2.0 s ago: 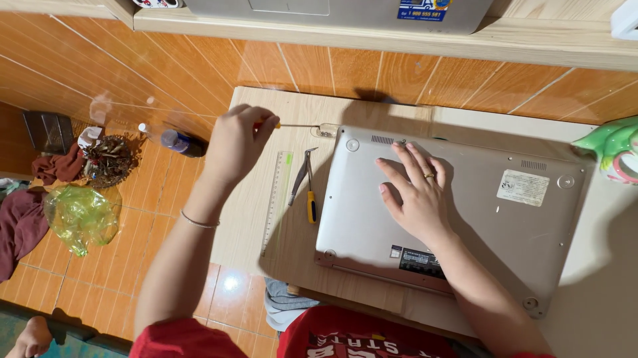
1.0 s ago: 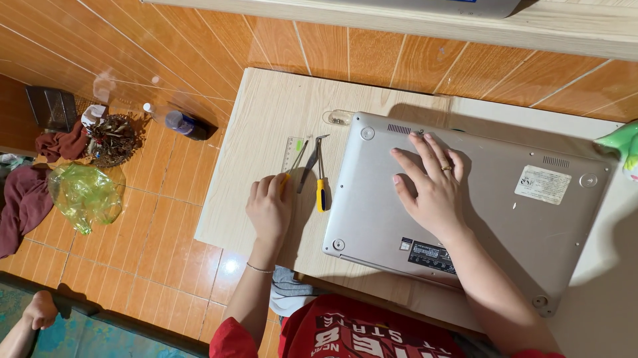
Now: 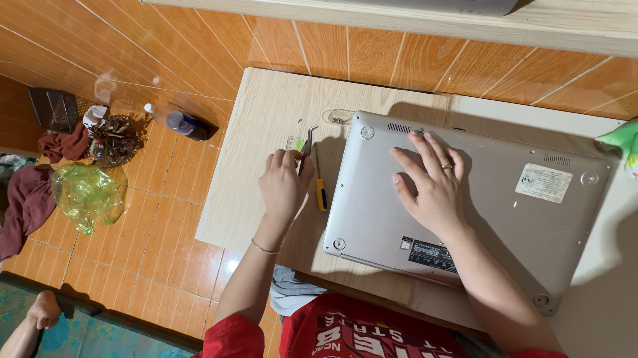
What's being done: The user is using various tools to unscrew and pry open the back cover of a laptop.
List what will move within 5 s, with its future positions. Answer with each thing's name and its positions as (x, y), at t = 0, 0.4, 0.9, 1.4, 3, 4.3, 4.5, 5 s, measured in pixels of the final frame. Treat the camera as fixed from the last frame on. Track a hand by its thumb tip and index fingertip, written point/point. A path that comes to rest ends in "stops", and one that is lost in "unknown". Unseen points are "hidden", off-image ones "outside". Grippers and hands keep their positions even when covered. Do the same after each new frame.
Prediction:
yellow and red screwdriver: (294, 165) (294, 165) (294, 165) (294, 165) hidden (305, 149) (409, 121) (452, 99)
dark curved tweezers: (306, 148) (297, 166) (287, 179) (266, 142) (308, 118) (329, 199) stops
left hand: (306, 159)/(298, 162) (300, 179)/(299, 170) (294, 186)/(298, 177) (280, 142)/(279, 142) (319, 119)/(314, 120) (285, 161)/(279, 151) (346, 149)/(347, 134) (385, 142)/(398, 121)

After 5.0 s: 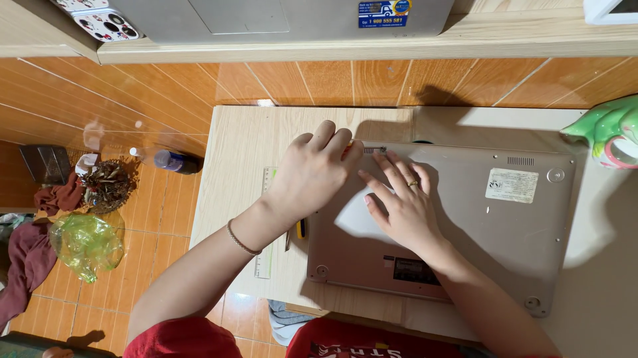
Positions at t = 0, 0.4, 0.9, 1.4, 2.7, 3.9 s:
left hand: (341, 166)/(349, 145) (349, 165)/(353, 146) (375, 154)/(369, 151) (402, 131)/(399, 131) (393, 150)/(392, 146) (406, 136)/(401, 137)
right hand: (366, 196)/(362, 173) (367, 196)/(364, 174) (369, 199)/(371, 185) (369, 199)/(369, 176) stops

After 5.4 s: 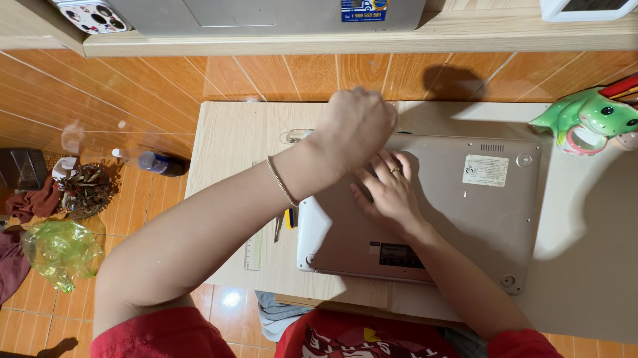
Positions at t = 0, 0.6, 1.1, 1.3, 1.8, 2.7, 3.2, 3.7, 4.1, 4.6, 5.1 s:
yellow and red screwdriver: hidden hidden hidden hidden hidden (269, 143) (262, 196) (264, 201) stops
dark curved tweezers: (278, 225) (278, 225) (278, 225) (278, 225) (278, 225) (278, 225) (278, 225) (287, 205) (317, 237) (316, 162) (328, 134)
left hand: (369, 128)/(368, 124) (382, 139)/(390, 124) (373, 124)/(375, 118) (368, 127)/(367, 123) (364, 133)/(358, 135) (270, 148)/(260, 142) (262, 202)/(255, 199) (284, 221)/(283, 214) (330, 262)/(341, 224) (339, 161)/(337, 150) (349, 137)/(347, 139)
right hand: (354, 187)/(355, 166) (352, 187)/(357, 173) (352, 186)/(355, 169) (352, 187)/(356, 169) (352, 188)/(352, 167) (350, 187)/(344, 163) (350, 186)/(343, 163) (350, 190)/(350, 168) (344, 220)/(335, 204) (372, 180)/(379, 174) (371, 180)/(371, 178)

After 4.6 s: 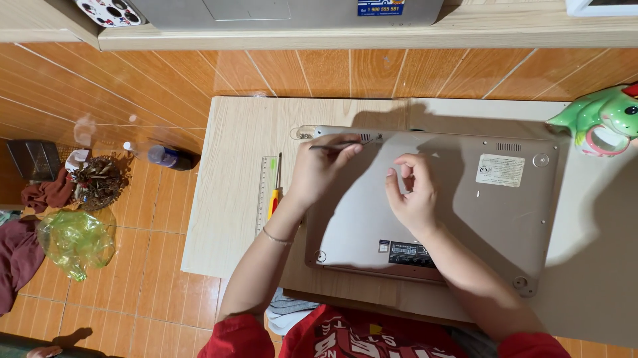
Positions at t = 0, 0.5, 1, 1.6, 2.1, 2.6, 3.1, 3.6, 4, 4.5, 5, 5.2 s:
dark curved tweezers: (339, 146) (351, 120) (347, 111) (276, 112) (269, 122) (255, 157) (247, 177) (257, 190) stops
left hand: (358, 149)/(356, 139) (368, 126)/(365, 129) (365, 114)/(367, 123) (294, 108)/(300, 115) (287, 120)/(287, 126) (268, 144)/(268, 137) (244, 197)/(253, 179) (311, 204)/(300, 183) (325, 205)/(301, 181) (335, 206)/(340, 176) (451, 150)/(440, 138) (472, 142)/(436, 142)
right hand: (389, 170)/(397, 164) (388, 170)/(389, 168) (386, 170)/(387, 168) (385, 170)/(385, 170) (384, 169)/(384, 171) (383, 170)/(384, 171) (385, 170)/(385, 169) (383, 170)/(384, 172) (462, 185)/(464, 180) (470, 321)/(452, 303) (448, 289)/(431, 292) (447, 284)/(433, 290)

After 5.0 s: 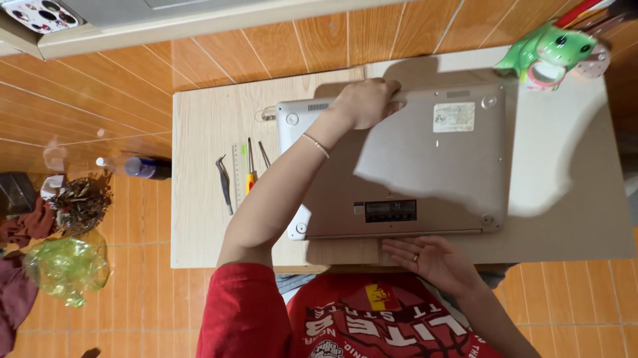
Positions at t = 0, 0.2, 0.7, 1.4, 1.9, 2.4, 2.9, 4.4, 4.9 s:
silver laptop: (394, 165) (391, 163) (409, 164) (427, 120) (419, 174) (404, 157) (403, 151) (401, 156) (392, 114)
left hand: (401, 102)/(390, 94) (420, 91)/(389, 99) (459, 130)/(413, 101) (351, 152)/(348, 157) (375, 233)/(379, 229) (372, 221)/(382, 219) (380, 228)/(395, 228) (321, 168)/(280, 145) (276, 107)/(279, 102)
right hand: (425, 237)/(409, 242) (423, 232)/(411, 240) (428, 214)/(392, 226) (492, 60)/(505, 59) (368, 97)/(385, 96) (344, 97)/(353, 87) (348, 92)/(368, 81) (487, 162)/(505, 182) (516, 116)/(512, 120)

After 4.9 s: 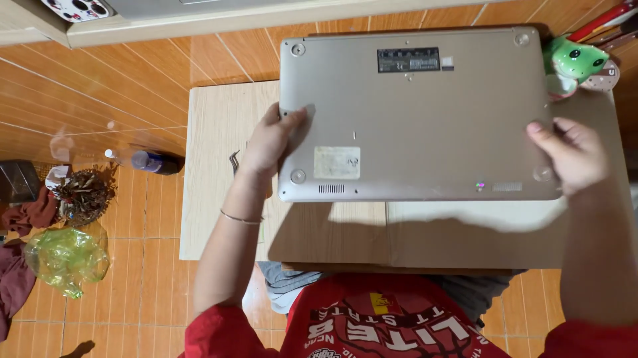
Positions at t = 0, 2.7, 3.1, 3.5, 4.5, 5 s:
silver laptop: (416, 119) (431, 172) (424, 173) (429, 168) (421, 168) (417, 167)
left hand: (302, 108)/(302, 104) (318, 168)/(325, 157) (314, 171)/(321, 160) (317, 168)/(324, 156) (310, 169)/(316, 159) (312, 165)/(318, 155)
right hand: (538, 126)/(533, 130) outside (617, 238)/(593, 220) (566, 242)/(546, 225) (546, 212)/(529, 188) (552, 187)/(530, 175)

